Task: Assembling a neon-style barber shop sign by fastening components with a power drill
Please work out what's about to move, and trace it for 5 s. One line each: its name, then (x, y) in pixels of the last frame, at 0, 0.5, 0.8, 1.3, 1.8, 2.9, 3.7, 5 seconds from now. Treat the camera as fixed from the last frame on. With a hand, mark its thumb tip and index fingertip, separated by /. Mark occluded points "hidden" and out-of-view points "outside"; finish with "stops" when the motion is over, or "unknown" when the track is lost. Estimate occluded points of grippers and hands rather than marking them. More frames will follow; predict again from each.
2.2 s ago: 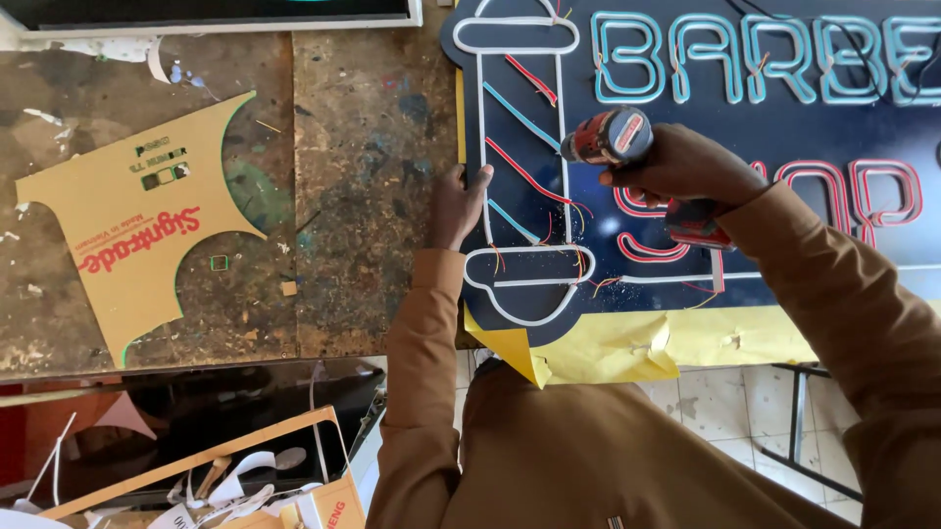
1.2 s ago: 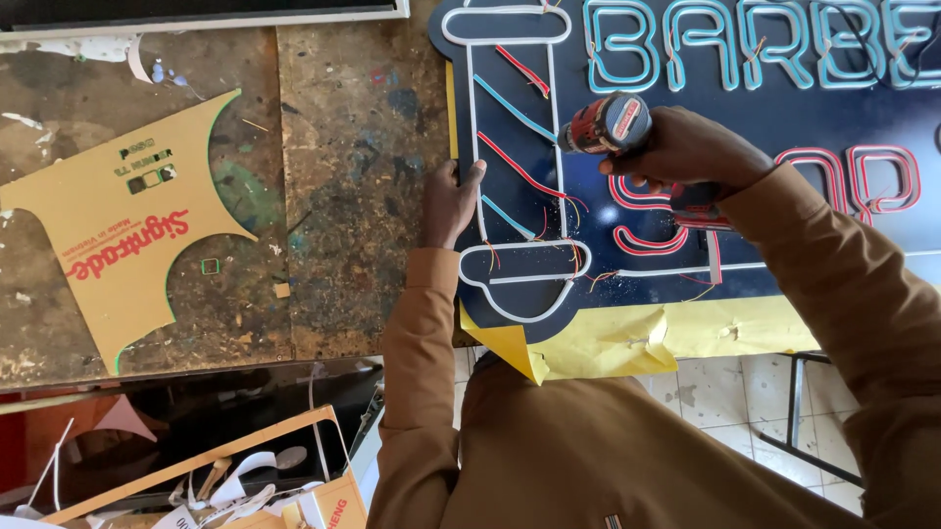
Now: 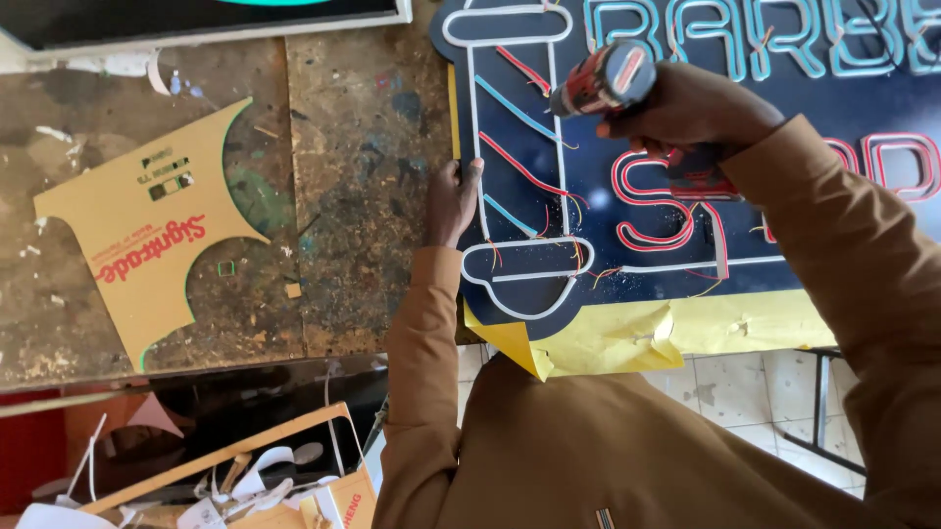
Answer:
red and black cordless drill: (623, 94) (629, 118) (627, 125) (638, 99) (628, 120) (607, 102) (608, 106) (597, 117)
left hand: (479, 160)/(467, 188) (479, 161)/(474, 186) (478, 163)/(472, 188) (479, 162)/(471, 189) (478, 162)/(467, 190) (461, 145)/(464, 147) (464, 151)/(464, 153) (470, 161)/(470, 158)
right hand: (611, 129)/(606, 135) (628, 143)/(613, 158) (613, 158)/(613, 161) (628, 136)/(622, 139) (615, 157)/(612, 158) (613, 145)/(638, 154) (609, 148)/(636, 157) (601, 160)/(627, 168)

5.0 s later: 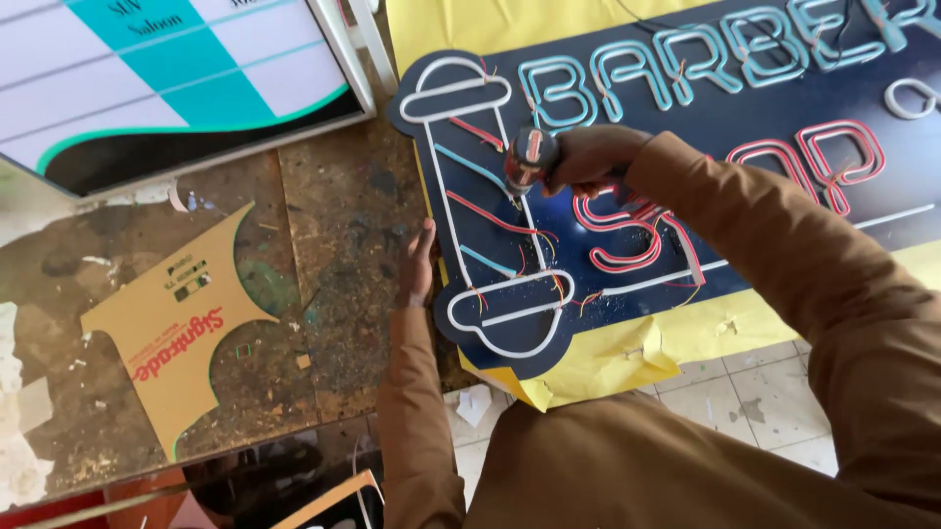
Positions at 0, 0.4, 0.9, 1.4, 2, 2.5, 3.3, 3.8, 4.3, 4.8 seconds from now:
red and black cordless drill: (537, 159) (641, 121) (824, 258) (859, 267) (783, 187) (736, 215) (655, 205) (641, 197) (636, 187) (560, 113)
left hand: (435, 216)/(440, 213) (436, 224)/(438, 219) (439, 215)/(434, 215) (443, 205)/(440, 221) (456, 202)/(439, 218) (442, 178)/(423, 187) (453, 156)/(415, 161) (480, 132)/(404, 153) (490, 151)/(411, 140) (491, 152)/(422, 134)
right hand: (549, 194)/(573, 196) (617, 162)/(612, 146) (793, 241)/(799, 232) (827, 256)/(818, 248) (736, 191)/(741, 190) (689, 217)/(691, 209) (622, 222)/(621, 205) (620, 240)/(617, 210) (631, 234)/(619, 207) (541, 148)/(574, 153)

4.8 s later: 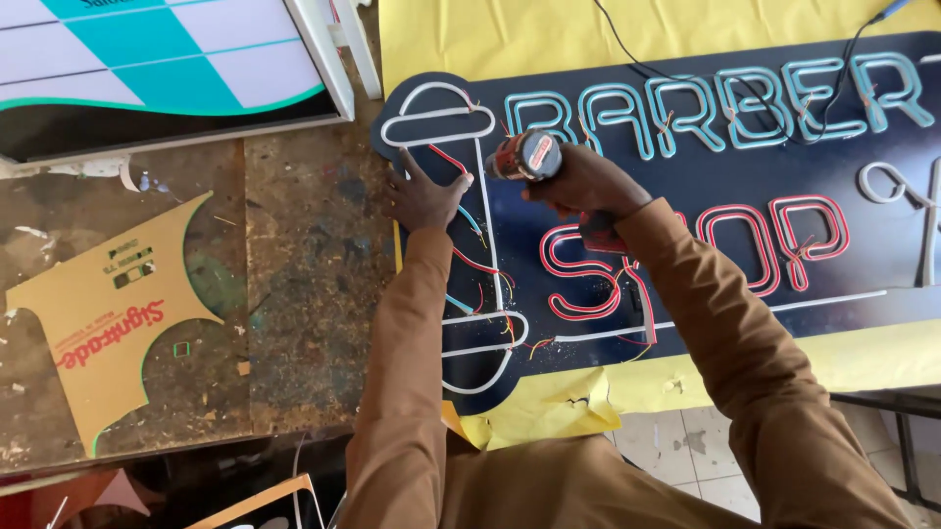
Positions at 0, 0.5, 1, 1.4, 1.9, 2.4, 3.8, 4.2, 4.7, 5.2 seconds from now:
red and black cordless drill: (538, 166) (521, 163) (504, 156) (480, 146) (483, 137) (492, 137) (500, 138) (494, 143) (538, 117) (591, 132)
left hand: (470, 181)/(401, 152) (466, 181)/(405, 154) (463, 180)/(397, 153) (468, 185)/(399, 153) (464, 180)/(403, 148) (466, 177)/(395, 133) (469, 177)/(387, 120) (467, 177)/(386, 119) (447, 164)/(385, 132) (420, 146)/(368, 142)
right hand: (514, 197)/(546, 207) (506, 196)/(533, 203) (513, 188)/(524, 187) (500, 179)/(510, 175) (502, 169)/(517, 164) (507, 173)/(521, 170) (513, 173)/(530, 173) (506, 178)/(521, 175) (529, 155)/(549, 157) (567, 164)/(597, 173)

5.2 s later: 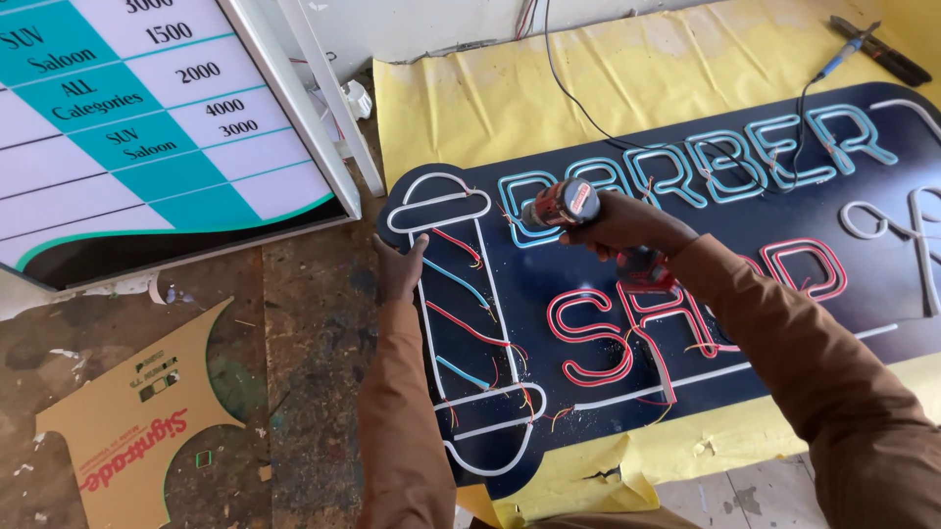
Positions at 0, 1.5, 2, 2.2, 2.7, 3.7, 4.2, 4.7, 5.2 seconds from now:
red and black cordless drill: (576, 213) (514, 167) (500, 167) (496, 164) (476, 153) (475, 161) (479, 161) (488, 156) (607, 139)
left hand: (421, 234)/(373, 235) (460, 195)/(389, 191) (459, 198)/(391, 194) (456, 199)/(391, 195) (448, 191)/(380, 184) (450, 182)/(392, 183) (457, 179)/(383, 177) (433, 185)/(393, 187) (444, 163)/(396, 175)
right hand: (559, 243)/(588, 248) (502, 192)/(519, 195) (489, 194)/(501, 195) (490, 194)/(504, 195) (488, 184)/(500, 182) (487, 189)/(500, 188) (493, 185)/(502, 185) (499, 185)/(499, 183) (582, 166)/(591, 170)

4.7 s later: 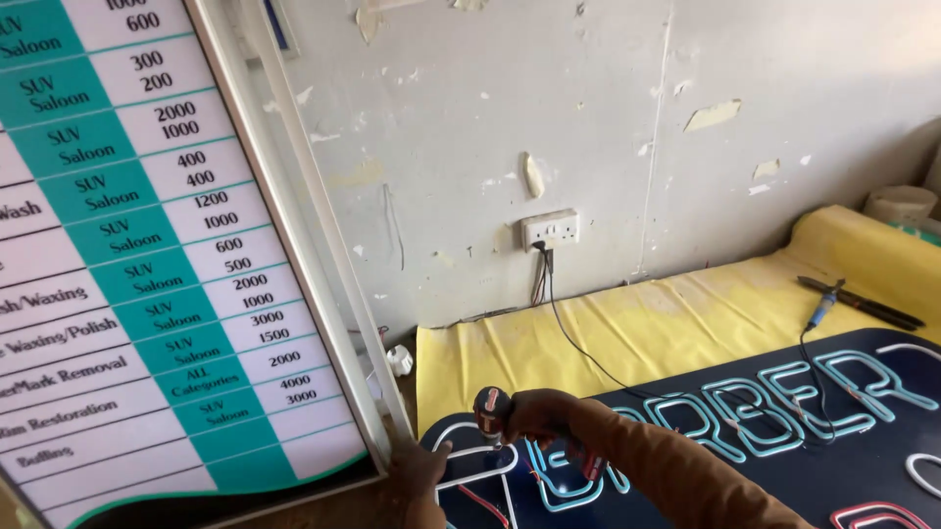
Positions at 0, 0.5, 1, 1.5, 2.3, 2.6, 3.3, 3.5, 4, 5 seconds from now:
red and black cordless drill: (496, 413) (592, 401) (653, 461) (664, 505) (599, 474) (575, 455) (564, 460) (548, 456) (546, 462) (545, 452)
left hand: (449, 440)/(412, 441) (460, 417)/(418, 427) (484, 439)/(468, 409) (516, 435)/(511, 434) (528, 484)/(531, 480) (530, 485)/(532, 482) (529, 487)/(530, 483) (529, 488)/(531, 483) (534, 423)/(517, 416) (541, 410)/(513, 419)
right hand: (507, 441)/(508, 439) (574, 427)/(584, 429) (627, 480)/(632, 481) (623, 526)/(632, 515) (585, 506)/(604, 514) (558, 485)/(581, 492) (559, 487)/(572, 484) (556, 487)/(571, 486) (558, 493)/(572, 497) (545, 487)/(580, 487)

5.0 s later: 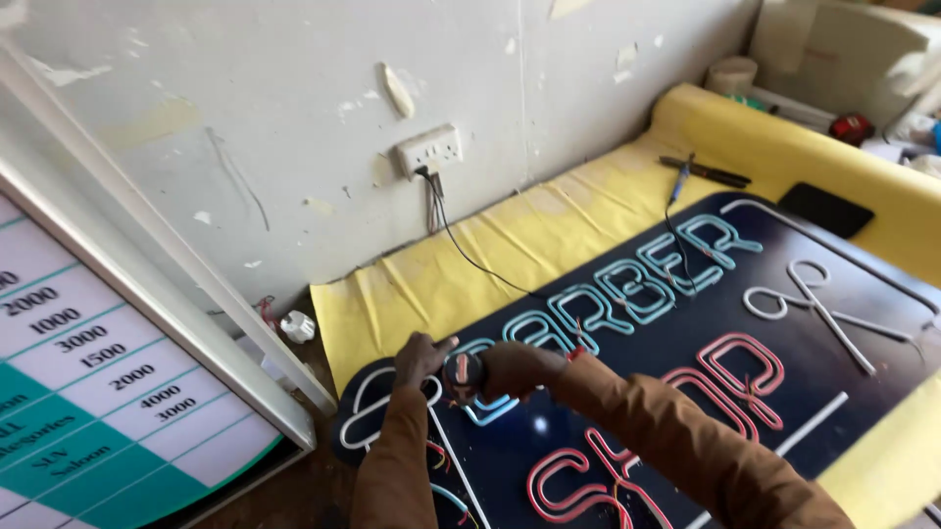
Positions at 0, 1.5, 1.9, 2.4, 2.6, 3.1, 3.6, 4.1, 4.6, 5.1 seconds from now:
red and black cordless drill: (466, 376) (464, 386) (467, 379) (471, 377) (503, 356) (597, 358) (610, 367) (601, 372) (564, 357) (552, 358)
left hand: (457, 337)/(433, 352) (457, 336)/(430, 346) (456, 336)/(429, 347) (458, 340)/(434, 352) (457, 343)/(434, 357) (480, 338)/(456, 326) (514, 382)/(517, 376) (516, 384)/(511, 379) stops
right hand: (473, 408)/(504, 397) (480, 410)/(499, 407) (483, 404)/(499, 400) (484, 403)/(503, 399) (506, 385)/(529, 381) (573, 383)/(600, 381) (590, 392)/(613, 394) (583, 389)/(607, 390) (555, 382)/(577, 381) (546, 385)/(565, 379)

